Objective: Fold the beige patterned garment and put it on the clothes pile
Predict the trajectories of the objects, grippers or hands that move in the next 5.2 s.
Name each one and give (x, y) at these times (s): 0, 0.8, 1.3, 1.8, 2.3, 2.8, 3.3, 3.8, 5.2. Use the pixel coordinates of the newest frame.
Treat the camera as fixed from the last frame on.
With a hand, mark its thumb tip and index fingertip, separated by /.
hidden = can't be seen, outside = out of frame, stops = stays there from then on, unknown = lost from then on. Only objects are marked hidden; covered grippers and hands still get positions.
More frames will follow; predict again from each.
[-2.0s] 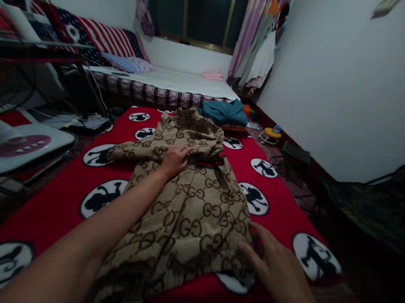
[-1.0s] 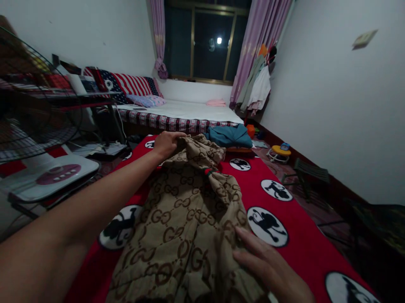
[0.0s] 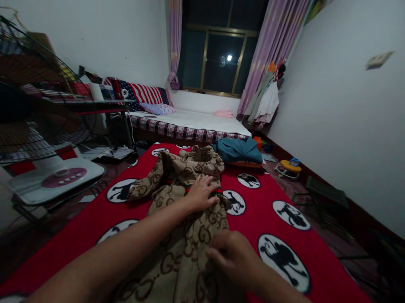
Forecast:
beige patterned jacket: (187, 215) (186, 200) (184, 199) (186, 200) (184, 198) (185, 198) (183, 198) (190, 213) (181, 210)
left hand: (218, 199)/(219, 187) (219, 204)/(218, 190) (217, 202)/(212, 182) (218, 202)/(212, 184) (218, 202)/(214, 185) (217, 201)/(214, 182) (210, 191)/(211, 191) (200, 180)/(201, 189) (127, 161)/(133, 165)

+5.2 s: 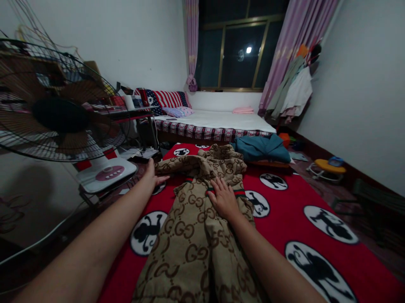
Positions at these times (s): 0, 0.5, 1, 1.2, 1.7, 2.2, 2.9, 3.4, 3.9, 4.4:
beige patterned jacket: (201, 206) (203, 211) (205, 219) (208, 227) (213, 215) (214, 195) (212, 193) (211, 207) (213, 219) (207, 231)
right hand: (209, 192)/(211, 181) (218, 185)/(222, 174) unknown

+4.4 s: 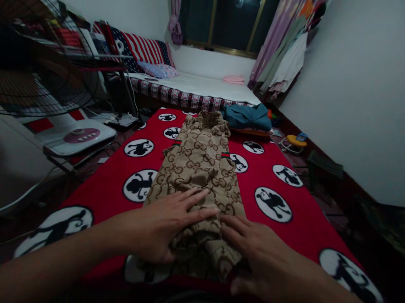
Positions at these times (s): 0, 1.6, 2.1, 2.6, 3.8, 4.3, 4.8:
beige patterned jacket: (199, 177) (196, 180) (202, 203) (207, 144) (204, 152) stops
left hand: (187, 258)/(215, 209) (164, 193)/(178, 198) (169, 215)/(177, 202) (185, 138)/(181, 132) (203, 136)/(200, 126) (200, 138)/(198, 130) unknown
right hand: (230, 276)/(216, 233) (212, 196)/(202, 196) unknown

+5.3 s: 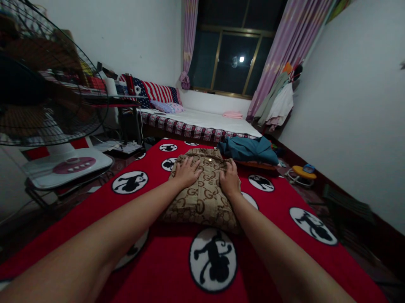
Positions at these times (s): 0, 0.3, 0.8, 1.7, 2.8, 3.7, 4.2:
beige patterned jacket: (204, 190) (207, 191) (205, 192) (203, 187) (205, 189) (210, 188) (255, 211)
left hand: (201, 169)/(200, 160) (202, 161)/(199, 155) (203, 155)/(203, 153) (200, 193)/(202, 181) (203, 176)/(207, 165) (199, 179)/(202, 171) (223, 251)/(235, 236)
right hand: (223, 170)/(226, 162) (224, 168)/(225, 157) (213, 163)/(215, 157) (209, 186)/(206, 177) (208, 232)/(210, 198) (183, 214)/(178, 212) (313, 233)/(315, 247)

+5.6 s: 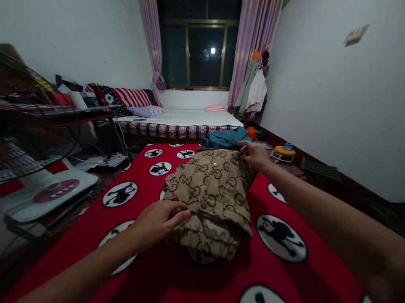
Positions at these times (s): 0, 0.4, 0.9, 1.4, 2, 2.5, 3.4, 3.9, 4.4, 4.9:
beige patterned jacket: (212, 192) (213, 189) (214, 187) (215, 199) (218, 214) (214, 212) (168, 165) (192, 201) (192, 205) (188, 207)
left hand: (188, 214)/(187, 214) (186, 191)/(180, 179) (186, 181)/(185, 176) (182, 198)/(181, 190) (208, 190)/(208, 176) (187, 211)/(173, 191) (159, 161)/(162, 153) (252, 278)/(250, 258) (169, 234)/(180, 225) (165, 241)/(170, 242)
right hand: (241, 158)/(237, 146) (224, 211)/(224, 187) (216, 237)/(201, 204) (254, 215)/(244, 205) (207, 187)/(207, 174) (208, 179)/(205, 173) (198, 121)/(198, 115) (253, 197)/(253, 192) (230, 214)/(230, 211) (235, 217)/(228, 205)

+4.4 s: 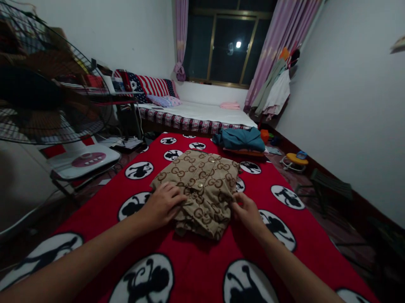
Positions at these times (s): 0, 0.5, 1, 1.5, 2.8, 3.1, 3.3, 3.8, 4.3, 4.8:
beige patterned jacket: (199, 187) (196, 187) (197, 188) (201, 193) (212, 175) (213, 192) (210, 191) (210, 192) (208, 191) (211, 186)
left hand: (179, 205)/(187, 201) (177, 208)/(180, 210) (186, 190)/(187, 181) (203, 169)/(202, 162) (211, 138)/(224, 127) (231, 179)/(238, 169) (218, 188)/(222, 176) (208, 164)/(207, 156) (189, 160)/(189, 156) (197, 163)/(199, 157)
right hand: (231, 200)/(231, 198) (235, 203)/(231, 192) (201, 195)/(199, 191) (209, 165)/(212, 157) (234, 200)/(228, 200) (223, 230)/(216, 224) (223, 193)/(220, 177) (218, 166)/(222, 156) (231, 172)/(235, 165) (225, 170)/(227, 157)

